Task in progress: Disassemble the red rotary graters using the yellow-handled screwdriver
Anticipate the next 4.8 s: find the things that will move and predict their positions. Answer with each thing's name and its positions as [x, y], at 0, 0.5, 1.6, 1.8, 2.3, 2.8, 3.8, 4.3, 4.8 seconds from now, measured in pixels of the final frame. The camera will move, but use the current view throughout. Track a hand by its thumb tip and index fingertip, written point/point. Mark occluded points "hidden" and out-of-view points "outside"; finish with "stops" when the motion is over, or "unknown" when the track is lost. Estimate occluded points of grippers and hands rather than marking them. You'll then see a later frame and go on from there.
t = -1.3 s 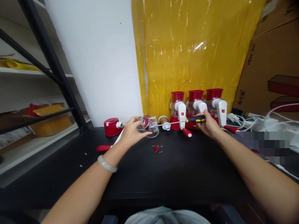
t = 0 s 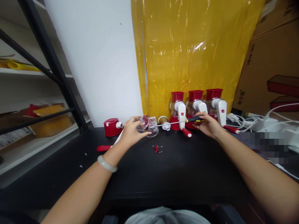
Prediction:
clear plastic grater housing: [147, 124] [147, 123] [148, 124] [145, 119] [128, 111] [126, 110] [129, 119] [127, 118] [124, 118]
clear plastic base plate: [152, 133] [152, 131] [158, 139] stops
left hand: [149, 132]/[143, 130] [149, 132]/[142, 129] [143, 129]/[147, 126] [143, 128]/[139, 123] [128, 112]/[115, 109] [130, 110]/[119, 111] [133, 115]/[126, 115] [131, 116]/[123, 117] [145, 120]/[139, 111]

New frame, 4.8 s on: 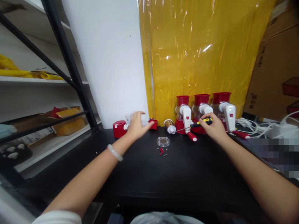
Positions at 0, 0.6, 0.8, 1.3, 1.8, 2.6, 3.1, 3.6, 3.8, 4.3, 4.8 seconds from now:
yellow and black screwdriver: [192, 126] [187, 128] [184, 129] [184, 130] [184, 131] [179, 141] [183, 149] [187, 149] [188, 148] [195, 146] [201, 147]
clear plastic base plate: [163, 142] [163, 144] [162, 144] [153, 137] [145, 138] [142, 141] [142, 139] [143, 139] [143, 138] hidden hidden
left hand: [151, 123]/[145, 114] [158, 145]/[163, 145] [159, 145]/[162, 146] [153, 138]/[157, 139] [141, 139]/[146, 139] [139, 145]/[142, 141] [140, 141]/[144, 141] [141, 140]/[143, 142] [142, 140]/[143, 142] [163, 135]/[164, 128] [172, 131]/[172, 130]
right hand: [200, 120]/[201, 120] [194, 123]/[196, 123] [191, 125]/[193, 124] [190, 126]/[192, 126] [189, 127]/[191, 128] [184, 146]/[182, 139] [190, 158]/[189, 151] [193, 156]/[195, 152] [195, 157]/[198, 154] [202, 152]/[198, 146] [207, 153]/[206, 150]

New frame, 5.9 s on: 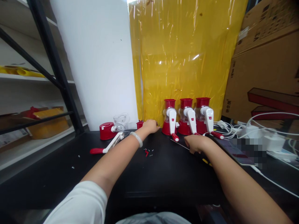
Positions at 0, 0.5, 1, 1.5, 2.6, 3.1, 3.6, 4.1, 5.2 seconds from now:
metal grater drum with white end: [155, 126] [148, 127] [148, 127] [148, 127] [148, 127] [148, 127] [148, 127] hidden hidden
rotary grater body with red base: [169, 123] [169, 123] [169, 123] [169, 123] [160, 129] [157, 131] [157, 132] [156, 132] [154, 133]
red food pusher: [170, 104] [170, 104] [170, 104] [170, 104] [161, 108] [158, 109] [158, 110] [158, 109] [159, 93]
white crank with red grip: [173, 125] [173, 125] [173, 125] [172, 125] [146, 130] [140, 130] [142, 128] [142, 126] [142, 125]
metal grater drum with white end: hidden hidden hidden hidden [161, 118] [157, 120] [157, 121] [156, 120] [153, 120]
left hand: [160, 128]/[157, 127] [140, 125]/[141, 120] [158, 122]/[155, 119] [177, 116]/[163, 109] [153, 119]/[156, 111] [148, 121]/[153, 112] [147, 122]/[147, 113] [145, 126]/[144, 116] [143, 131]/[145, 120]
right hand: [195, 154]/[189, 148] [195, 149]/[189, 145] [188, 146]/[183, 141] [182, 144]/[183, 137] [177, 139]/[180, 135] [175, 138]/[178, 135] [173, 136]/[175, 133] [176, 131]/[176, 126] [157, 87]/[161, 89]

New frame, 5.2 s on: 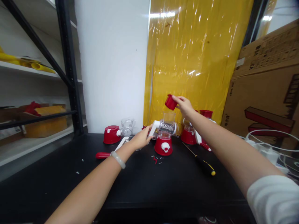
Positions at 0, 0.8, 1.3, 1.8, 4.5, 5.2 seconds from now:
red food pusher: [171, 102] [145, 116] [143, 127] [146, 131] hidden hidden
white crank with red grip: [152, 131] [153, 134] [153, 134] [153, 134] [158, 125] [158, 125]
metal grater drum with white end: [167, 127] [173, 126] stops
left hand: [153, 137]/[155, 126] [148, 122]/[141, 110] [144, 130]/[141, 127] [145, 137]/[143, 133] [159, 122]/[157, 124] [158, 121]/[157, 123]
right hand: [172, 97]/[173, 99] [140, 118]/[147, 116] [168, 105]/[169, 108] [172, 109]/[174, 115] [171, 131]/[171, 129] [171, 131]/[172, 128]

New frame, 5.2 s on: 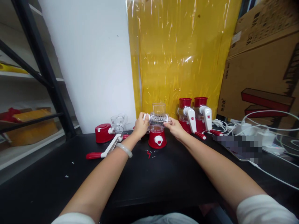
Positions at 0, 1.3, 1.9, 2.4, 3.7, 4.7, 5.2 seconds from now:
white crank with red grip: [145, 119] [144, 130] [141, 132] [141, 134] [130, 150] [133, 154] [135, 153]
metal grater drum with white end: [159, 119] [161, 118] [161, 118] [161, 118] [161, 118] [179, 113] [173, 122]
left hand: [147, 114]/[147, 117] [151, 114]/[149, 117] [152, 112]/[150, 117] [149, 113]/[152, 114] [144, 127]/[140, 136] [148, 136]/[145, 138] [146, 137]/[143, 138]
right hand: [162, 123]/[163, 121] [164, 123]/[164, 120] [163, 123]/[160, 118] [163, 123]/[161, 118] [162, 122]/[162, 119] [178, 107]/[181, 108] unknown

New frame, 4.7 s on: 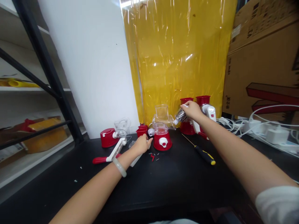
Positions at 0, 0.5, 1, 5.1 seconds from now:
metal grater drum with white end: [181, 114] [176, 123] [172, 130] [172, 131]
left hand: [152, 139]/[149, 141] [149, 140]/[147, 141] [148, 138]/[147, 141] [149, 129]/[148, 129]

